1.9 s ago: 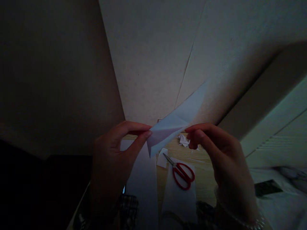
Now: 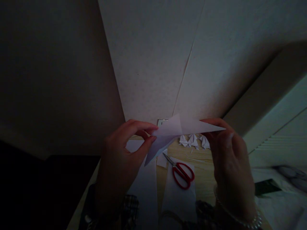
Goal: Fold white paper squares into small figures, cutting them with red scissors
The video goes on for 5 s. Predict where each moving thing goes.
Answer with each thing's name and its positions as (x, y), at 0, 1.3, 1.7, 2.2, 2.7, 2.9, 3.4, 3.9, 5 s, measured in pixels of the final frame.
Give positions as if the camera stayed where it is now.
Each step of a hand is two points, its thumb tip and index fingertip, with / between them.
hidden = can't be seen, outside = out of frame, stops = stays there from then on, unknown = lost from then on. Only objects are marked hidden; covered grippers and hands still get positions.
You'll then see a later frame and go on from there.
creased white paper square: (175, 131) (180, 139) (178, 135) (168, 129) (164, 127) (163, 127) (164, 126) (166, 126) (175, 131)
left hand: (152, 136)/(157, 131) (164, 141)/(167, 146) (164, 138)/(165, 142) (156, 129)/(156, 132) (150, 123)/(149, 127) (150, 122)/(147, 125) (150, 125)/(145, 125) (149, 123)/(144, 125) (162, 130)/(154, 123)
right hand: (217, 123)/(198, 128) (201, 127)/(202, 128) (189, 129)/(192, 124) (186, 136)/(177, 136) (180, 141)/(180, 147) (176, 146)/(181, 142) (183, 142)/(182, 141) (184, 142)/(182, 140) (188, 134)/(197, 112)

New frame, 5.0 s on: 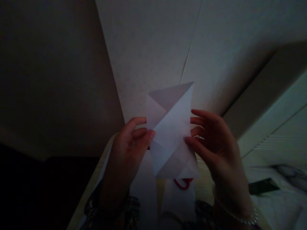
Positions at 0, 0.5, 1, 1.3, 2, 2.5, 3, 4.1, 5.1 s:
creased white paper square: (171, 132) (175, 140) (176, 132) (169, 139) (182, 134) (183, 141) (239, 150) (195, 153) (163, 126)
left hand: (159, 131)/(152, 125) (158, 132)/(156, 131) (182, 145)/(174, 121) (172, 138)/(162, 114) (174, 142)/(170, 120) (165, 135)/(168, 135) (179, 146)/(180, 137) (174, 134)/(167, 138) (152, 129)/(143, 126)
right hand: (185, 134)/(193, 113) (187, 133)/(194, 113) (175, 147)/(176, 116) (176, 144)/(174, 116) (195, 128)/(201, 116) (196, 128)/(205, 115) (230, 134)/(200, 129) (188, 132)/(183, 122) (179, 160)/(164, 150)

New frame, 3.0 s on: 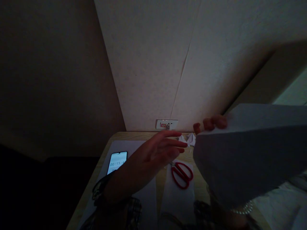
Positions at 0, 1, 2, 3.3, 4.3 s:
creased white paper square: (245, 150) (199, 154) (165, 126) (179, 113) (178, 112)
left hand: (182, 146)/(182, 137) (177, 134)/(169, 138) (154, 128)/(144, 125) (164, 128)/(160, 117) (175, 133)/(157, 120)
right hand: (236, 134)/(203, 129) (192, 131)/(186, 121) (183, 161)/(167, 150) (179, 136)/(186, 140) (191, 129)/(200, 120)

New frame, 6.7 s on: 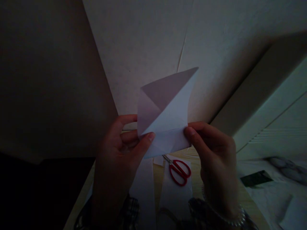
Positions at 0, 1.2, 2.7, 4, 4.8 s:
creased white paper square: (165, 116) (152, 105) (157, 99) (160, 112) (181, 141)
left hand: (157, 131)/(142, 120) (150, 122)/(135, 118) (154, 120)/(140, 121) (157, 129)/(142, 122) (169, 149)/(163, 139)
right hand: (183, 128)/(180, 133) (164, 139)/(166, 142) (148, 144)/(155, 160) (180, 130)/(175, 134) (181, 128)/(197, 104)

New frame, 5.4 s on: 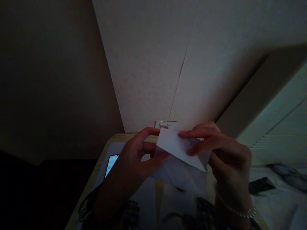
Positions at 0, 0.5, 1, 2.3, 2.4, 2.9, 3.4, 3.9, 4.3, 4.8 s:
creased white paper square: (181, 157) (179, 154) (170, 142) (168, 161) (168, 161) (169, 161) (169, 163) (170, 163) (174, 162) (178, 160)
left hand: (176, 154)/(167, 139) (180, 154)/(167, 135) (165, 133)/(150, 127) (168, 140)/(167, 149) (167, 140)/(167, 149) (169, 140)/(171, 150) (172, 142)/(173, 147) (169, 139)/(170, 150) (173, 142)/(171, 145) (171, 145)/(170, 148)
right hand: (193, 144)/(189, 158) (194, 145)/(189, 162) (197, 140)/(193, 121) (174, 149)/(177, 159) (173, 148)/(177, 157) (170, 145)/(177, 152) (174, 143)/(179, 151) (173, 144)/(178, 151) (179, 140)/(184, 150) (183, 137)/(187, 146)

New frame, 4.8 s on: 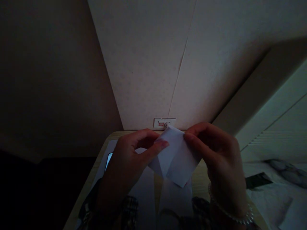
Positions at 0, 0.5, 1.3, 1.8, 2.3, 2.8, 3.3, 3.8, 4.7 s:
creased white paper square: (176, 156) (175, 155) (175, 144) (168, 137) (172, 140) (173, 137) (173, 138) (168, 139) (170, 148)
left hand: (169, 141)/(168, 144) (165, 140)/(163, 145) (167, 147)/(163, 136) (155, 131)/(146, 123) (161, 133)/(152, 126) (163, 133)/(152, 124) (166, 137)/(154, 124) (169, 138)/(156, 120) (169, 150)/(163, 125)
right hand: (181, 132)/(185, 141) (182, 133)/(186, 143) (188, 129)/(191, 138) (185, 135)/(187, 142) (181, 133)/(182, 144) (179, 133)/(185, 147) (179, 132)/(183, 144) (173, 135)/(176, 144) (173, 140)/(179, 148)

